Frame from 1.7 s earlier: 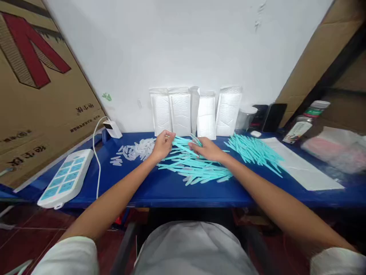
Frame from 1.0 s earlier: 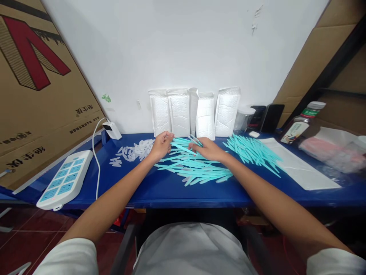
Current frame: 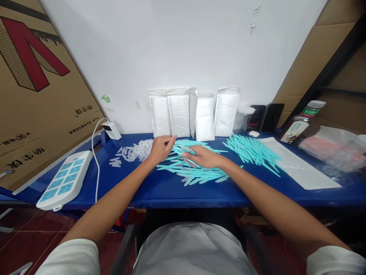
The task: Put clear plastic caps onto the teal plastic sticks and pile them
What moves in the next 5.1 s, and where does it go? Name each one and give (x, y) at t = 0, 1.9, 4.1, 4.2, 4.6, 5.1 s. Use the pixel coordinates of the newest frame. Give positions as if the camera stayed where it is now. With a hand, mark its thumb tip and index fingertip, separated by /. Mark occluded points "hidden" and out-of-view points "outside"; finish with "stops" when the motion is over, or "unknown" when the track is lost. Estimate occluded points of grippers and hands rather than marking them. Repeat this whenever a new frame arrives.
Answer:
teal plastic stick: (190, 152) (248, 131) hidden hidden hidden hidden
left hand: (176, 136)/(165, 147) (160, 138)/(157, 141) (151, 136)/(143, 140) (151, 136)/(144, 140) (178, 152)/(175, 149) (179, 151)/(176, 152)
right hand: (182, 155)/(186, 163) (241, 138)/(250, 138) unknown

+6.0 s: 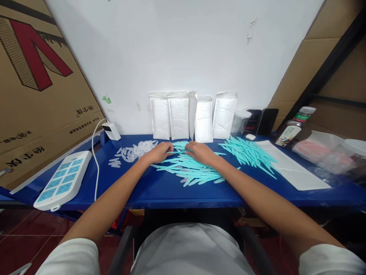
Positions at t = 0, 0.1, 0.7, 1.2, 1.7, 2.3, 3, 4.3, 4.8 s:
teal plastic stick: (181, 150) (181, 149) (185, 146) (198, 139) (242, 139) hidden hidden hidden hidden
clear plastic cap: hidden hidden (173, 142) (153, 128) hidden hidden hidden hidden hidden
teal plastic stick: hidden hidden hidden hidden hidden hidden (187, 148) (184, 149) (249, 126)
left hand: (175, 154)/(172, 152) (176, 153)/(173, 151) (176, 142)/(174, 147) (154, 126)/(154, 132) (149, 143)/(144, 143) (196, 154)/(195, 150) (186, 144)/(183, 141) (185, 148)/(183, 145) (184, 147)/(184, 143)
right hand: (187, 152)/(187, 152) (187, 152)/(187, 152) (190, 149)/(190, 152) (206, 141)/(208, 147) (243, 142)/(247, 143) (189, 168)/(180, 143) (185, 148)/(191, 160) (187, 150)/(190, 150) (251, 129)/(250, 133)

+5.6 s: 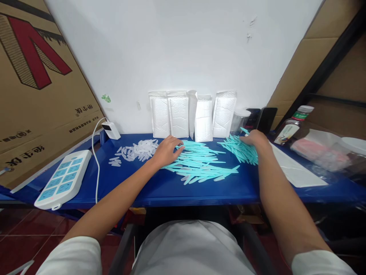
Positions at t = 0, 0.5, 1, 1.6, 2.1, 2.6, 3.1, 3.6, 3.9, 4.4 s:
teal plastic stick: (245, 131) (244, 127) hidden hidden hidden (251, 138) hidden hidden hidden hidden
teal plastic stick: hidden hidden hidden hidden hidden hidden hidden (221, 144) (222, 144) (223, 133)
right hand: (238, 139)/(248, 139) (242, 133)/(243, 135) unknown

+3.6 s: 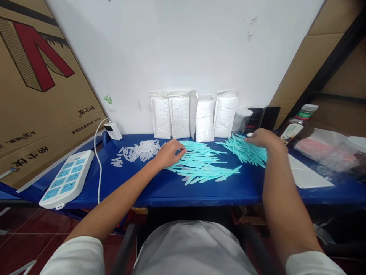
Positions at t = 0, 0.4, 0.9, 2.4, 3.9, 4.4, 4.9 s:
teal plastic stick: (223, 144) (224, 144) (224, 133) (239, 139) hidden hidden hidden
right hand: (244, 140)/(250, 141) (228, 147)/(230, 146) (225, 137)/(229, 138) (236, 144)/(246, 144) (241, 147)/(248, 142) (241, 150)/(250, 136) unknown

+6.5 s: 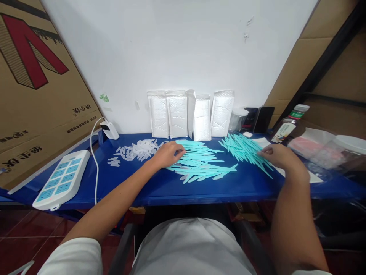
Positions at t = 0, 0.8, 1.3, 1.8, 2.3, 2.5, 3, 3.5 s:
right hand: (258, 153)/(263, 156) (244, 137)/(247, 137) (252, 145)/(253, 146) (232, 153)/(236, 154) (234, 143)/(239, 147) (227, 140)/(237, 144) (223, 147)/(227, 145) (224, 144)/(232, 144)

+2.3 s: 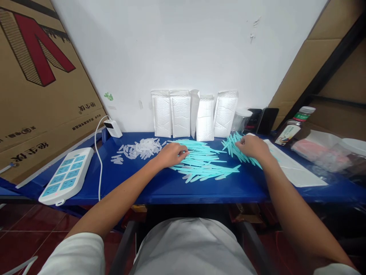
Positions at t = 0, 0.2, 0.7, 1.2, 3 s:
pile of teal plastic sticks: (244, 149) (244, 150) (251, 151) (249, 150) (248, 151)
right hand: (237, 144)/(241, 148) (230, 141)/(239, 145) (225, 148)/(230, 146) (226, 145)/(234, 145) (253, 144)/(259, 149)

